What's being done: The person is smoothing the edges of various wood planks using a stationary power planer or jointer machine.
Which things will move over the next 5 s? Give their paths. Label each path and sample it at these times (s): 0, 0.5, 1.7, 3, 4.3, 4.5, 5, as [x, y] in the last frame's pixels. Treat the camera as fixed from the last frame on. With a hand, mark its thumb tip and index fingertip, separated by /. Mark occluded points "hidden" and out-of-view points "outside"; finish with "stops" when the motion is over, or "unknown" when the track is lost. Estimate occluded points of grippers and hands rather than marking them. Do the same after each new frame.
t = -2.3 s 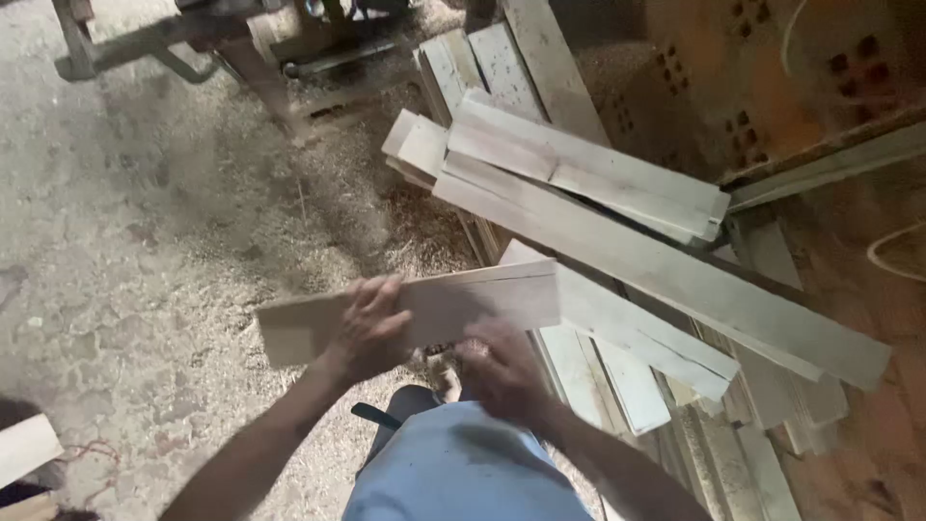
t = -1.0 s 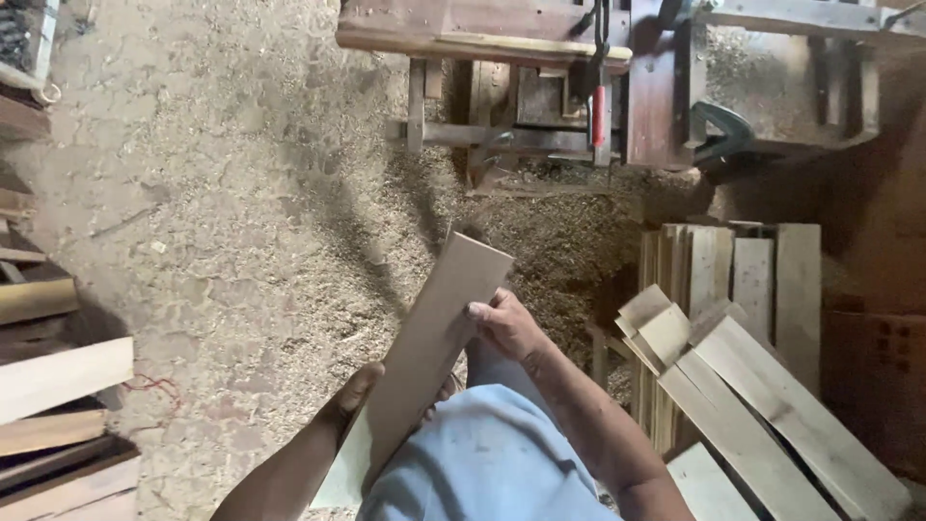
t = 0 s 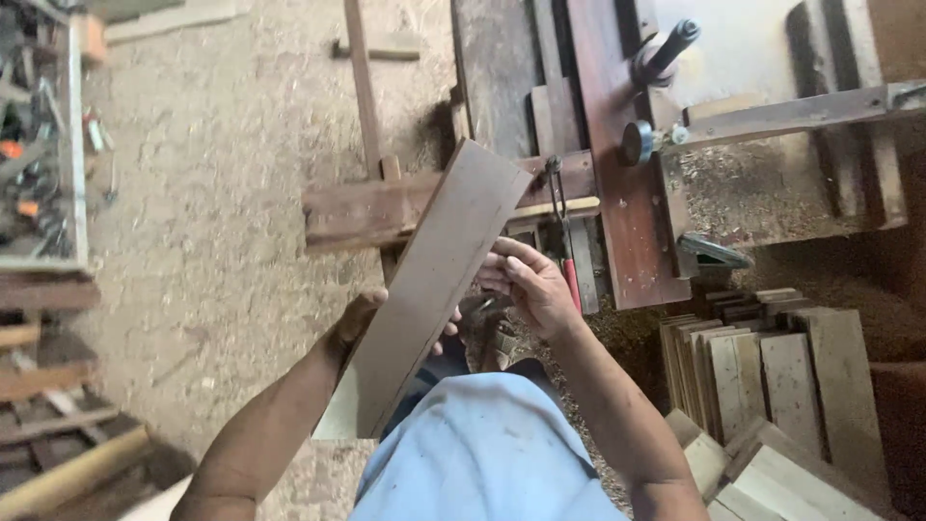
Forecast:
pale cracked wooden plank: [424, 289] [411, 220] [431, 209] [441, 198] [461, 248] [467, 273] [459, 286]
red-handled toggle clamp: [564, 239] hidden [562, 232] [585, 236] hidden hidden hidden
left hand: [385, 300]/[449, 307] [423, 259]/[409, 231] [461, 230]/[456, 210] [453, 221]/[441, 206] [474, 280]/[450, 254] [449, 254]/[438, 267] [444, 263]/[436, 272]
right hand: [511, 259]/[491, 239] [504, 240]/[498, 229] [562, 285]/[563, 280] [585, 273]/[595, 252] [544, 235]/[536, 230] [528, 237]/[517, 236] [519, 241]/[513, 252]

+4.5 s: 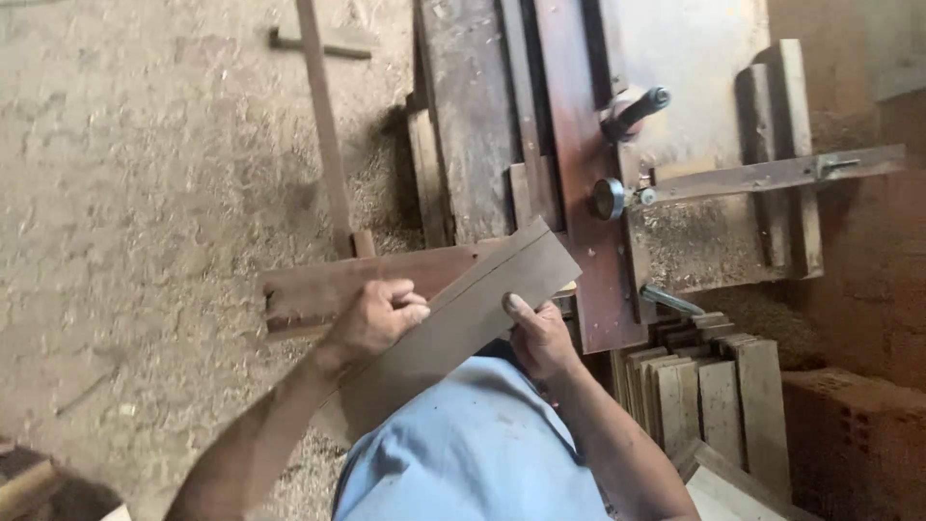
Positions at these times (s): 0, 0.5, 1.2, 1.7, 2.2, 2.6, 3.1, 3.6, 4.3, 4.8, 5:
pale cracked wooden plank: [446, 330] [434, 339] [436, 329] [405, 303] [433, 282] [433, 245] [445, 245] [446, 242] [492, 234] [459, 312] [459, 304]
left hand: [427, 308]/[413, 319] [419, 314]/[409, 319] [443, 380]/[415, 315] [403, 315]/[409, 306] [410, 308]/[401, 304] [469, 295]/[423, 266] [465, 298]/[415, 263] [479, 292]/[440, 264] [461, 322]/[439, 267] [409, 354]/[409, 314] [412, 351]/[411, 313]
right hand: [513, 299]/[499, 291] [501, 297]/[493, 304] [500, 300]/[491, 304] [486, 348]/[480, 350] [488, 336]/[486, 330] [461, 314]/[465, 328] [466, 311]/[462, 315] [457, 318]/[462, 311] [507, 322]/[499, 294] [505, 330]/[495, 326] [503, 315]/[496, 312]

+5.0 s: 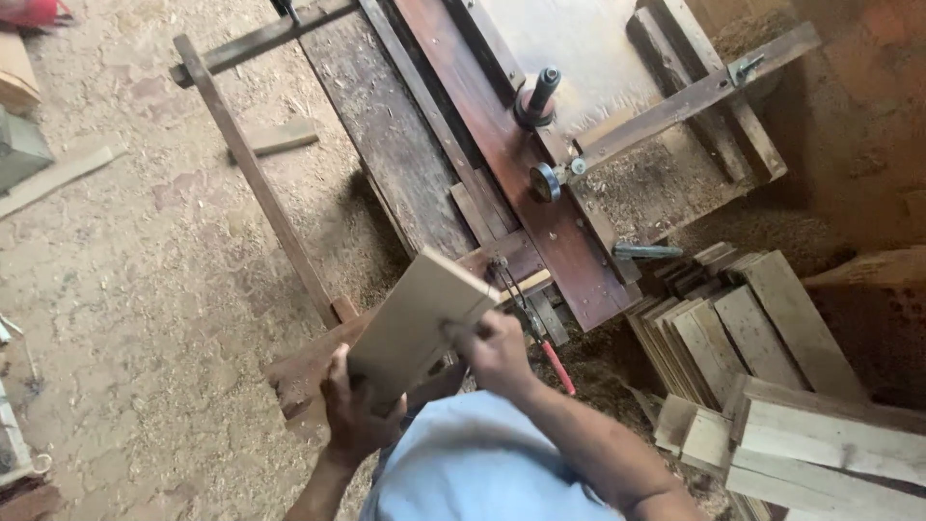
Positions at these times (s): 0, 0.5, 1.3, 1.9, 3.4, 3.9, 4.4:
pale cracked wooden plank: [415, 333] [365, 318] [473, 285] [489, 278] [483, 244] [457, 179] [460, 160]
red-handled toggle clamp: [532, 318] [526, 310] [526, 322] [540, 314] [504, 156] stops
reddish-brown wooden sliding jig: [330, 362] [330, 362] [330, 362] [330, 362] [444, 261] [406, 194] [402, 171]
left hand: [402, 390]/[381, 359] [366, 359]/[353, 337] [471, 313]/[469, 289] [482, 274]/[482, 274] [488, 292]/[475, 257] [451, 234]/[452, 190] [452, 222]/[453, 173]
right hand: [447, 328]/[444, 327] [542, 361]/[554, 343] [553, 384]/[556, 377] [553, 375]/[566, 343] [508, 240]/[506, 204] [472, 165]/[480, 147] [474, 146]/[480, 127]

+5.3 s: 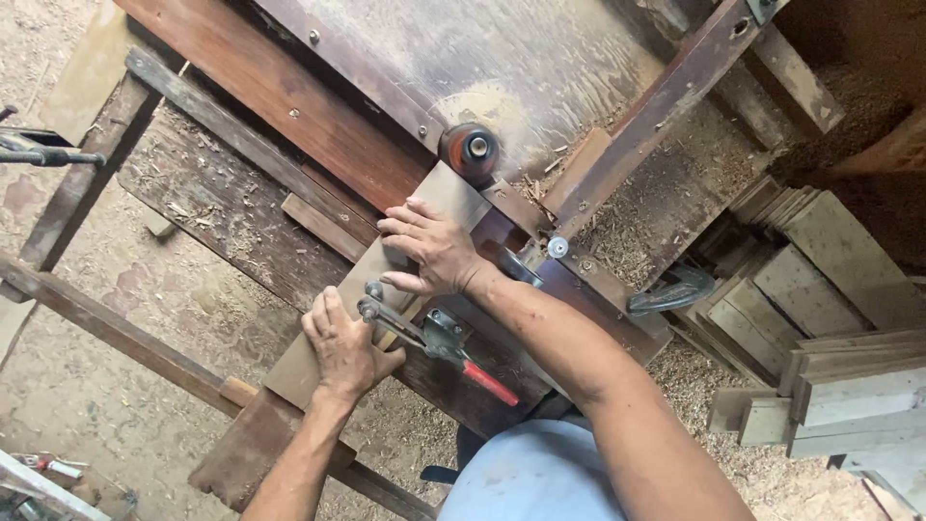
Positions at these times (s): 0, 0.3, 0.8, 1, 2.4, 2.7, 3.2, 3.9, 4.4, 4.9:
pale cracked wooden plank: [379, 284] [378, 283] [375, 284] [374, 283] [345, 288] [325, 267] [310, 261] outside [661, 474] [662, 377]
red-handled toggle clamp: [441, 342] [441, 342] [441, 342] [441, 342] [441, 342] [388, 331] [370, 334] [556, 436] [598, 451] [598, 451]
reddish-brown wooden sliding jig: [311, 405] [308, 403] [305, 400] [304, 398] [293, 390] [273, 363] [264, 371] [422, 448] [480, 458] [480, 458]
left hand: [399, 346]/[377, 289] [400, 349]/[375, 286] [394, 346]/[371, 290] [395, 344]/[371, 289] [382, 340]/[349, 289] [356, 325]/[326, 277] [321, 288]/[277, 289] outside/[413, 517] outside outside
right hand: [386, 277]/[386, 237] [384, 276]/[384, 237] [382, 272]/[383, 237] [383, 273]/[383, 236] [349, 266]/[352, 242] [415, 360]/[423, 336] [404, 368]/[410, 383] [587, 492]/[583, 461] [745, 509]/[720, 489] [735, 422]/[715, 408]

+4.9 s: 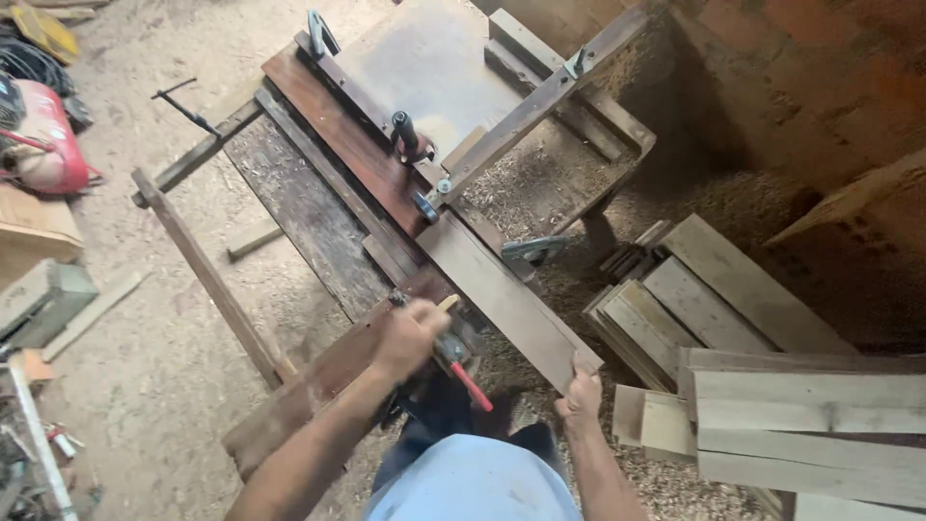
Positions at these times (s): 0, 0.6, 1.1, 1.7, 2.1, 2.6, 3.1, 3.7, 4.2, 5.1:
pale cracked wooden plank: [509, 301] [502, 296] [458, 232] [456, 234] [450, 226] [441, 214] [435, 211] [428, 202] [422, 191] [418, 187]
left hand: [445, 318]/[441, 320] [436, 251]/[421, 276] [400, 187]/[385, 199] [406, 185]/[377, 200] [398, 173]/[368, 191] [391, 159]/[363, 180] [391, 157]/[363, 177] [388, 149]/[360, 169] [385, 141]/[353, 158] [405, 166]/[387, 174]
right hand: [576, 354]/[570, 354] [574, 348]/[575, 348] [510, 281]/[556, 275] [475, 295]/[486, 266] [471, 283]/[480, 253] [464, 274]/[473, 244] [460, 267]/[469, 238] [459, 251]/[461, 230] [448, 248]/[456, 223] [433, 241]/[423, 224]

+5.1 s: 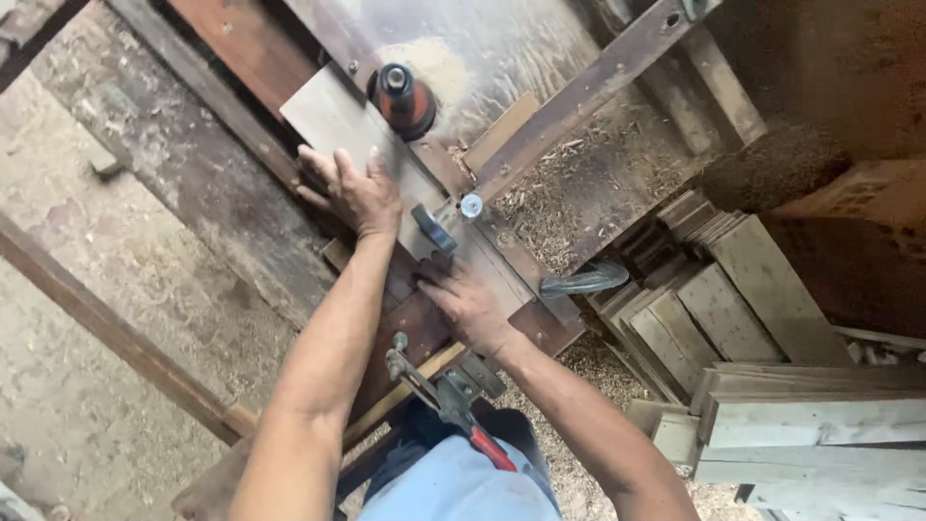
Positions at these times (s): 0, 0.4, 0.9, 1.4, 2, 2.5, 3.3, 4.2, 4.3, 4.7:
pale cracked wooden plank: [405, 200] [396, 188] [387, 181] [370, 152] [355, 139] [333, 117] [301, 89] [260, 45] [256, 39] [246, 16]
left hand: [376, 149]/[344, 153] [366, 136]/[342, 144] [353, 126]/[329, 130] [338, 94]/[318, 105] [326, 55]/[287, 61] [312, 40]/[280, 50] [270, 9]/[244, 18] outside outside outside
right hand: [442, 305]/[426, 282] [423, 291]/[406, 272] [412, 307]/[386, 284] [392, 279]/[369, 256] [385, 263]/[361, 238] [376, 259]/[358, 233] [335, 225]/[319, 200] [290, 185]/[272, 154] [284, 180]/[266, 149] [270, 171]/[253, 138]

